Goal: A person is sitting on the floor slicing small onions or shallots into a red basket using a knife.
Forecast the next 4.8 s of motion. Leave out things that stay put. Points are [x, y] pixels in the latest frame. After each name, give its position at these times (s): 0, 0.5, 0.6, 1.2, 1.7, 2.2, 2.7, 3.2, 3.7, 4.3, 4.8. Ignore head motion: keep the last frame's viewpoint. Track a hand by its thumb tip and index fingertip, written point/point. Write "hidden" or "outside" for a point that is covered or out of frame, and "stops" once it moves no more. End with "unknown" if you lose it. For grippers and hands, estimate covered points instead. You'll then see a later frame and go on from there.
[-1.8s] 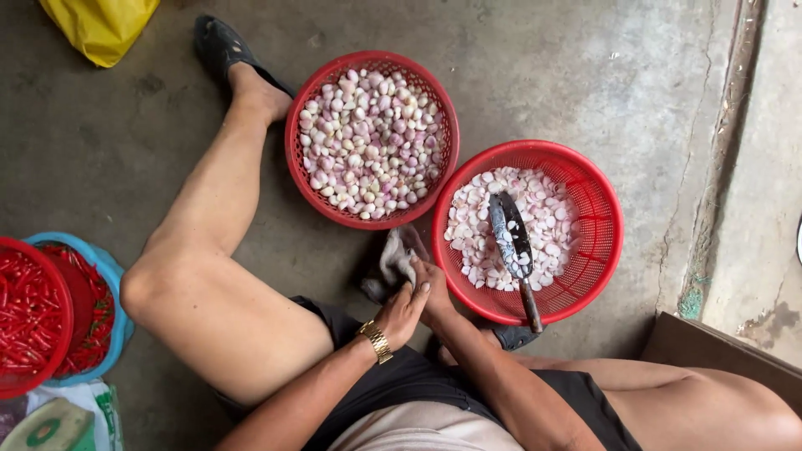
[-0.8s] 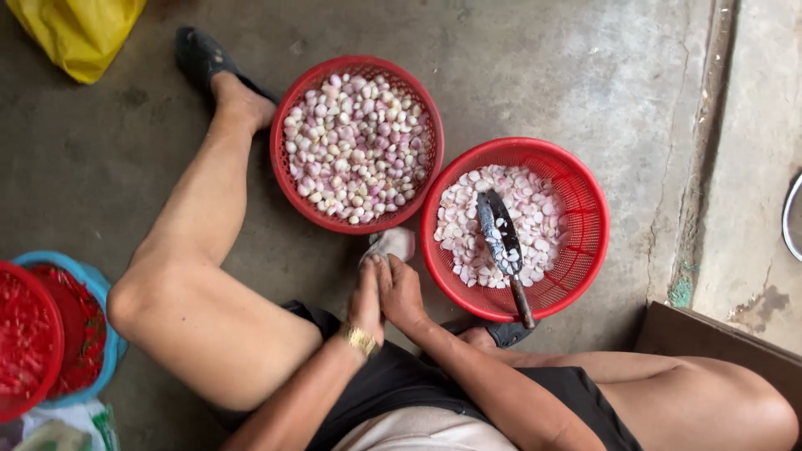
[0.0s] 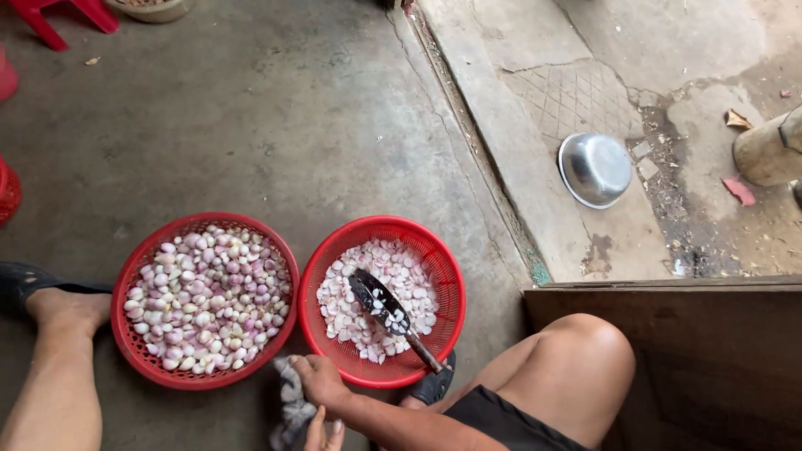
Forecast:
grey cloth rag: [292, 401] [257, 395] [247, 424] [234, 418] stops
dark slotted slicing knife: [390, 316] [390, 316] [390, 316] [379, 302] [369, 291] [348, 317] [358, 288] [354, 294] [354, 316] [352, 312] [351, 308]
handful of peeled shallots: hidden hidden hidden [202, 294] [311, 304] [329, 302] [346, 301] hidden hidden hidden hidden
left hand: [35, 262]/[74, 237] [205, 324]/[200, 329] [191, 303]/[184, 338] [210, 297]/[195, 293] [303, 290]/[310, 292] [308, 301]/[313, 295] [335, 305]/[344, 296] [316, 287]/[339, 287] [313, 294]/[328, 305] [323, 285]/[329, 304] [329, 290]/[333, 324]
right hand: [295, 361]/[294, 374] [284, 443]/[281, 413] outside/[273, 420] [401, 335]/[414, 328] [386, 328]/[399, 338] [378, 348]/[392, 344] [380, 320]/[396, 326] [379, 324]/[397, 332] [383, 349]/[401, 352] [383, 345]/[399, 345] [380, 341]/[397, 342]

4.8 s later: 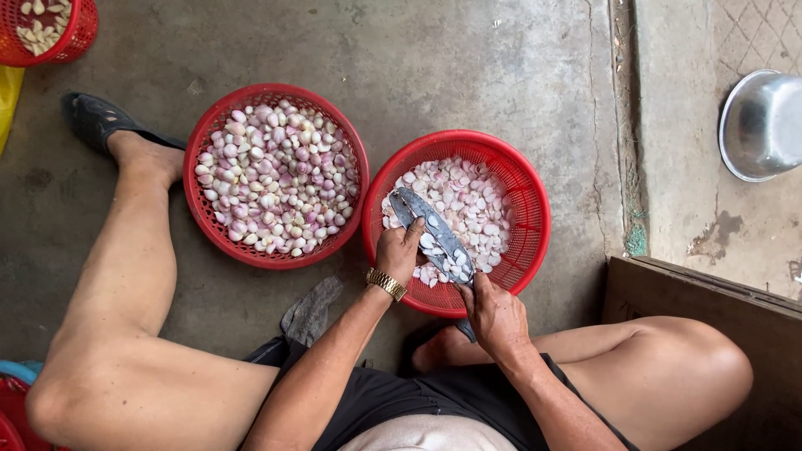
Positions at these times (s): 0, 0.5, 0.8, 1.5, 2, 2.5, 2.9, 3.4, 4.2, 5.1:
dark slotted slicing knife: [439, 244] [442, 246] [443, 244] [463, 222] [471, 214] [472, 220] [424, 245] [435, 237] [444, 235] [452, 232]
handful of peeled shallots: hidden hidden hidden hidden [254, 201] [284, 201] [341, 221] [419, 248] hidden hidden
left hand: [420, 219]/[413, 253] [417, 219]/[416, 231] [415, 215]/[416, 234] [411, 241]/[416, 238] [280, 211]/[268, 201] [287, 203]/[282, 192] [400, 228]/[403, 220] [419, 240]/[414, 240] [421, 222]/[434, 234] [434, 226]/[439, 240]
right hand: [462, 289]/[477, 294] [464, 292]/[478, 295] [465, 290]/[481, 295] [482, 268]/[499, 257] [488, 265]/[503, 255] [479, 269]/[495, 264] [446, 290]/[458, 288] [454, 280]/[468, 283] [463, 281]/[477, 290] [471, 276]/[482, 287]

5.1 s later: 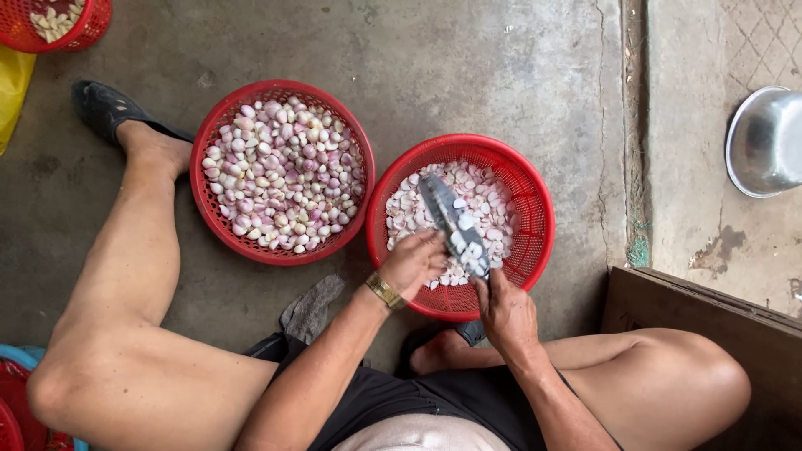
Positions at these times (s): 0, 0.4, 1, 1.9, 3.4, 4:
dark slotted slicing knife: [459, 233] [453, 241] [468, 225] [441, 237] [443, 243] [449, 237]
left hand: [441, 227]/[446, 241] [430, 222]/[426, 239] [286, 202]/[273, 201] [378, 199]/[382, 205] [422, 219]/[421, 231] [426, 227]/[432, 236]
right hand: [477, 278]/[487, 289] [470, 289]/[486, 294] [478, 273]/[490, 281] [460, 281]/[474, 285] [461, 287]/[475, 296] [467, 287]/[486, 295]

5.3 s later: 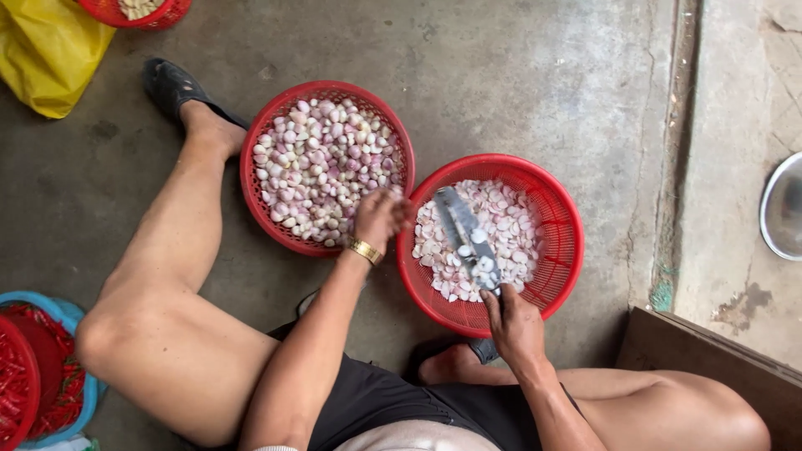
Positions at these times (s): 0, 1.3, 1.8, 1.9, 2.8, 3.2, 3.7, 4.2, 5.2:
dark slotted slicing knife: [472, 247] [491, 241] [479, 252] [474, 256] [477, 253] [482, 251] [506, 239] [489, 244] [490, 243]
handful of peeled shallots: [396, 195] [475, 252] [460, 251] [453, 253] [450, 256] hidden hidden hidden hidden
left hand: [394, 193]/[396, 194] [463, 243]/[475, 250] [459, 237]/[468, 240] [454, 236]/[462, 234] [456, 236]/[456, 247] [434, 213]/[457, 245] [457, 219]/[457, 229] [471, 217]/[470, 226] [474, 220]/[466, 245]
right hand: [484, 294]/[496, 303] [499, 287]/[515, 304] [492, 300]/[509, 310] [487, 306]/[504, 317] [490, 302]/[507, 308] [492, 301]/[500, 314] [507, 288]/[506, 311] [496, 293]/[508, 308] [497, 294]/[514, 308]

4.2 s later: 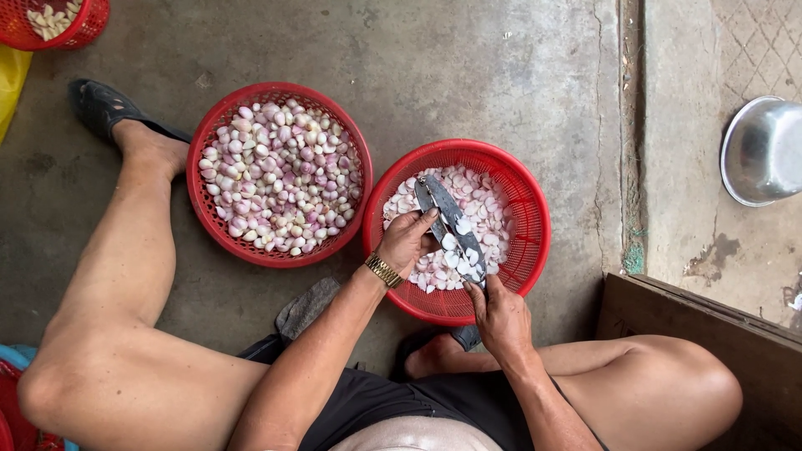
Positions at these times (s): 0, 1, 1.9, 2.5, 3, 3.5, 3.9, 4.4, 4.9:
left hand: [434, 211]/[435, 219] [437, 214]/[433, 240] [446, 245]/[448, 254] [443, 236]/[445, 245] [428, 217]/[427, 231] [427, 220]/[430, 225] [435, 220]/[427, 246] [431, 214]/[432, 233] [434, 228]/[437, 260]

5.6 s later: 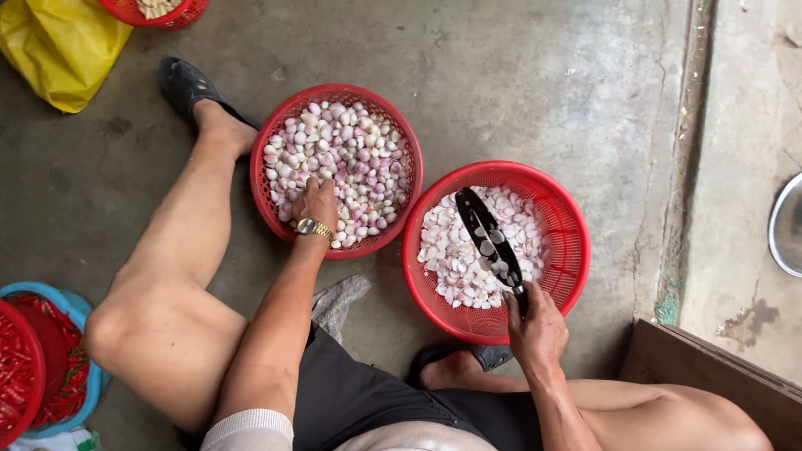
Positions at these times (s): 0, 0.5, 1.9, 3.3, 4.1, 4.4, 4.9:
dark slotted slicing knife: [494, 247] [486, 245] [500, 239] [477, 263] [483, 260] [488, 258] [476, 270]
handful of peeled shallots: [321, 182] [354, 183] [469, 246] hidden hidden hidden hidden
left hand: [328, 199]/[329, 191] [347, 184]/[349, 167] [458, 240]/[470, 239] [459, 239]/[468, 232] [470, 246]/[470, 263] [479, 259]/[477, 276] [457, 229]/[470, 238]
right hand: [509, 297]/[526, 285] [499, 295]/[514, 288] [510, 286]/[521, 297] [489, 313]/[502, 323] [492, 310]/[511, 324] [498, 308]/[514, 320] [485, 321]/[504, 335]

